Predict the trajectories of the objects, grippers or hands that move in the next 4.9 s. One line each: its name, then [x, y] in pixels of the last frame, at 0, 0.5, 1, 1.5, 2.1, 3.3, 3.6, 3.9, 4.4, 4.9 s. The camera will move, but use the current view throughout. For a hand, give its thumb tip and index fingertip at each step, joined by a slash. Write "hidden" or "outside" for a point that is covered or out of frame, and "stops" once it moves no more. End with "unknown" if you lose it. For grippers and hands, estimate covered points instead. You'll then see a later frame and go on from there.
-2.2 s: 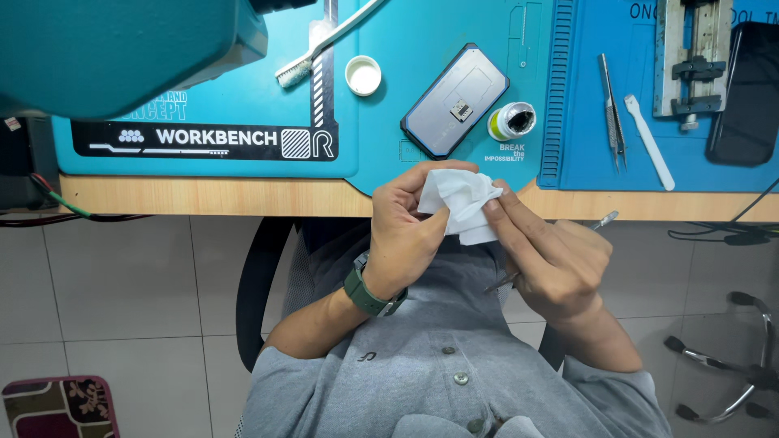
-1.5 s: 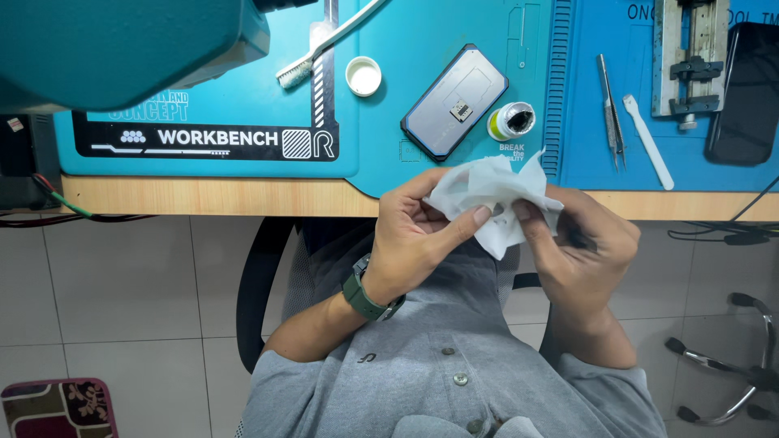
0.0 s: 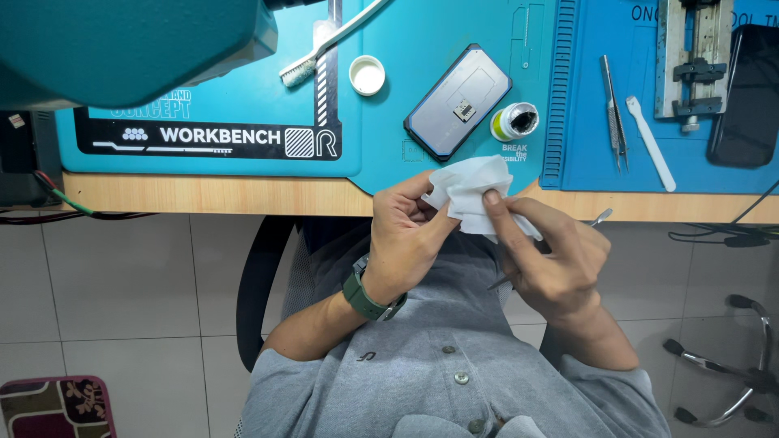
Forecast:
white cleaning wipe: [472, 192] [473, 206] [492, 210] [475, 205] [478, 205] [479, 204] [492, 208] [477, 202] [483, 205] [483, 208]
thin metal spudger: [551, 248] [549, 248] [547, 248] [545, 248] hidden [542, 256] [540, 256] [537, 255] hidden hidden
left hand: [472, 197]/[473, 186] [494, 217]/[485, 177] [490, 211]/[479, 183] [483, 199]/[481, 178] [482, 204]/[480, 179] [484, 194]/[488, 188] [472, 191]/[481, 190] [476, 194]/[486, 188] stops
right hand: [499, 216]/[486, 199] [523, 207]/[522, 198] [522, 206]/[534, 195] [516, 204]/[485, 191] [521, 206]/[492, 193] [505, 209]/[494, 198] [535, 198]/[530, 183] [504, 208]/[484, 196] [519, 206]/[516, 188] [530, 200]/[518, 189]

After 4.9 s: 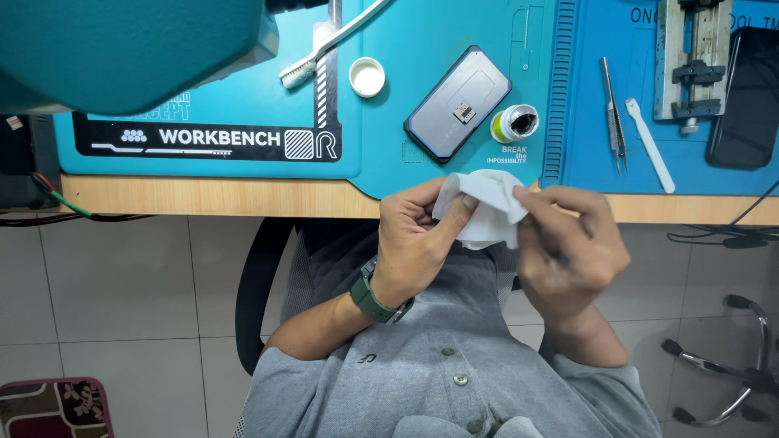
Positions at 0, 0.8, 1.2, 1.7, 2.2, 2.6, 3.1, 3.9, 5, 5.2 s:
white cleaning wipe: [483, 208] [478, 204] [471, 206] [483, 210] [412, 145] [399, 87] [419, 71] [364, 132] [361, 144] [361, 141]
thin metal spudger: hidden hidden hidden hidden outside [635, 35] [627, 80] stops
white plastic spatula: [650, 146] [650, 146] [650, 146] [650, 146] [650, 146] [652, 139] [654, 130] hidden [418, 204] [410, 208]
left hand: [474, 198]/[482, 186] [472, 195]/[480, 188] [472, 193]/[479, 188] [472, 190]/[480, 179] [401, 131]/[407, 134] [398, 66]/[398, 56] [423, 56]/[417, 16] [358, 135]/[350, 84] [349, 171]/[358, 132] [333, 161]/[358, 131]
right hand: [530, 200]/[518, 189] [518, 200]/[496, 195] [515, 194]/[493, 185] [518, 185]/[519, 173] [757, 72]/[766, 23] [634, 32]/[651, 13] [656, 147]/[657, 133] unknown

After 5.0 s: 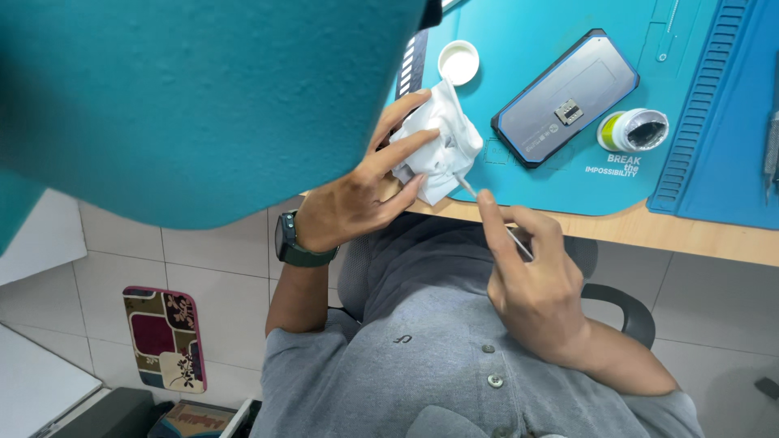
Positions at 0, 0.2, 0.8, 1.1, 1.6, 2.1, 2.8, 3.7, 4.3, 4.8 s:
white cleaning wipe: [439, 144] [440, 141] [439, 144] [438, 146] [446, 139] [451, 129] [468, 141] [460, 134] [468, 124] [437, 125]
white plastic spatula: [493, 214] [483, 215] [461, 218] [474, 236] [498, 218] [595, 203] [538, 189] [509, 181] [767, 182] outside
small solder paste jar with yellow label: [633, 130] [633, 130] [633, 130] [633, 130] [633, 130] [633, 130] [633, 130] [633, 130] [633, 130] [778, 54]
grey phone-shaped reballing platform: [565, 99] [565, 99] [565, 99] [565, 99] [565, 99] [565, 99] [565, 99] [565, 99] [565, 99] [589, 101]
left hand: [423, 170]/[437, 131] [407, 159]/[439, 130] [411, 149]/[436, 130] [411, 147]/[435, 134] [436, 156]/[459, 121] [463, 165]/[467, 130] [440, 154]/[460, 128] [419, 139]/[438, 115] [520, 167]/[494, 114] [570, 147]/[587, 69]
right hand: [527, 242]/[477, 196] [478, 226]/[450, 190] [479, 243]/[441, 188] [495, 264]/[454, 206] [517, 240]/[480, 195] [597, 216]/[593, 188] [519, 176]/[525, 172] [516, 195]/[504, 156] [622, 170]/[730, 175] [719, 67]/outside

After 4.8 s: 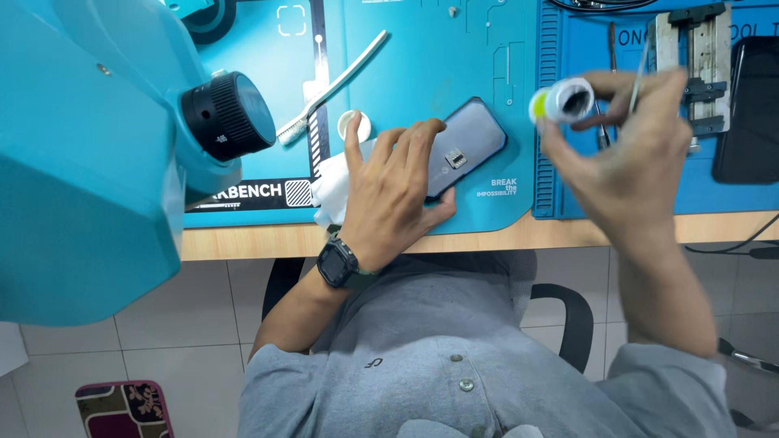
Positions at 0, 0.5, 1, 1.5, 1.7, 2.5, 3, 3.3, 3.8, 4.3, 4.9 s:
white cleaning wipe: [340, 185] [372, 186] [362, 188] [407, 172] [418, 161] stops
white plastic spatula: [639, 75] [572, 119] [524, 150] [570, 105] [577, 161] [454, 183] [454, 181] [461, 181] [496, 174] [458, 181] [458, 171]
small solder paste jar with yellow label: [562, 102] [504, 34] stops
grey phone-shaped reballing platform: [456, 147] [475, 162] [476, 163] [497, 115] stops
left hand: [450, 184]/[441, 128] [406, 206]/[370, 147] [354, 181]/[330, 150] [396, 162]/[379, 123] [405, 154]/[403, 126] [412, 180]/[406, 149] [412, 181]/[405, 149] [410, 179]/[401, 143] [410, 175]/[399, 138] stops

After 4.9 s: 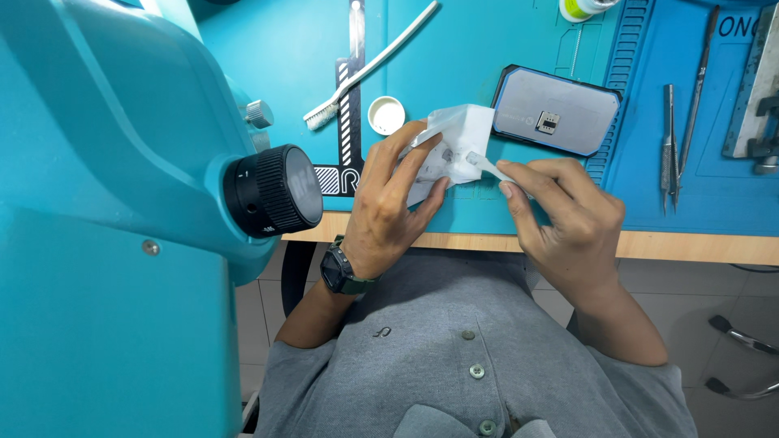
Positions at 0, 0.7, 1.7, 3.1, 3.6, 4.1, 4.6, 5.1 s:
white cleaning wipe: [452, 148] [451, 150] [440, 138] stops
white plastic spatula: [502, 176] [490, 179] [622, 190] [592, 208] [589, 209] [584, 211] [608, 203] [578, 224]
grey phone-shaped reballing platform: [555, 112] [555, 112] [555, 112] [537, 158] stops
left hand: [444, 172]/[437, 133] [447, 174]/[437, 132] [469, 162]/[448, 127] [536, 174]/[556, 157] [536, 178]/[554, 159] [535, 178]/[553, 161] [536, 184]/[551, 165] [530, 183]/[547, 165]
right hand: [507, 177]/[504, 165] [497, 162]/[473, 172] [614, 184]/[615, 167] [594, 210]/[577, 183] [592, 205]/[569, 182] [576, 202]/[563, 185] [616, 212]/[611, 193] [578, 205]/[558, 166]

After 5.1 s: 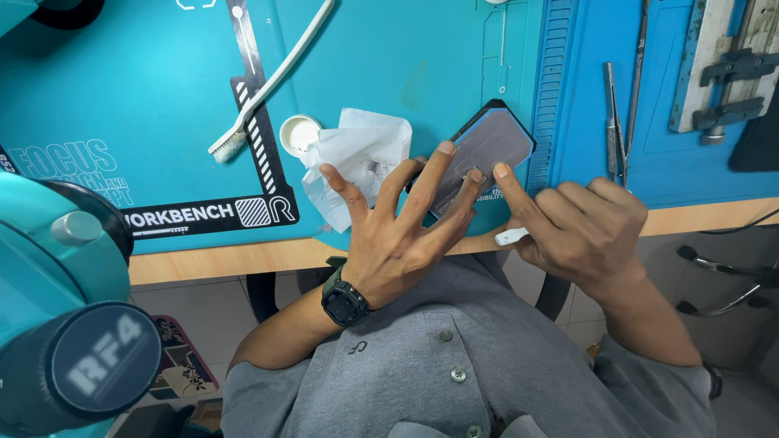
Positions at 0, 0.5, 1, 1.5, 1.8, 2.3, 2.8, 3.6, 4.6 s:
white plastic spatula: [521, 234] [524, 229] [528, 224] [526, 225] [533, 228] [526, 230] [547, 226] [526, 234] [570, 198]
grey phone-shaped reballing platform: [476, 159] [475, 163] [476, 162] [476, 162] [477, 162] [476, 162] [476, 164] [475, 164] [479, 182]
left hand: [468, 193]/[481, 176] [469, 195]/[479, 177] [470, 196]/[482, 177] [471, 200]/[481, 174] [472, 202]/[480, 176] [472, 198]/[481, 174] [468, 201]/[478, 177] [464, 203]/[485, 175] [446, 184]/[473, 176]
right hand: [518, 214]/[495, 171] [494, 234]/[495, 167] [492, 239]/[493, 168] [491, 233]/[488, 173] [507, 219]/[496, 179] [500, 224]/[488, 178] [515, 226]/[507, 173] [508, 221]/[491, 176] [563, 215]/[547, 183]

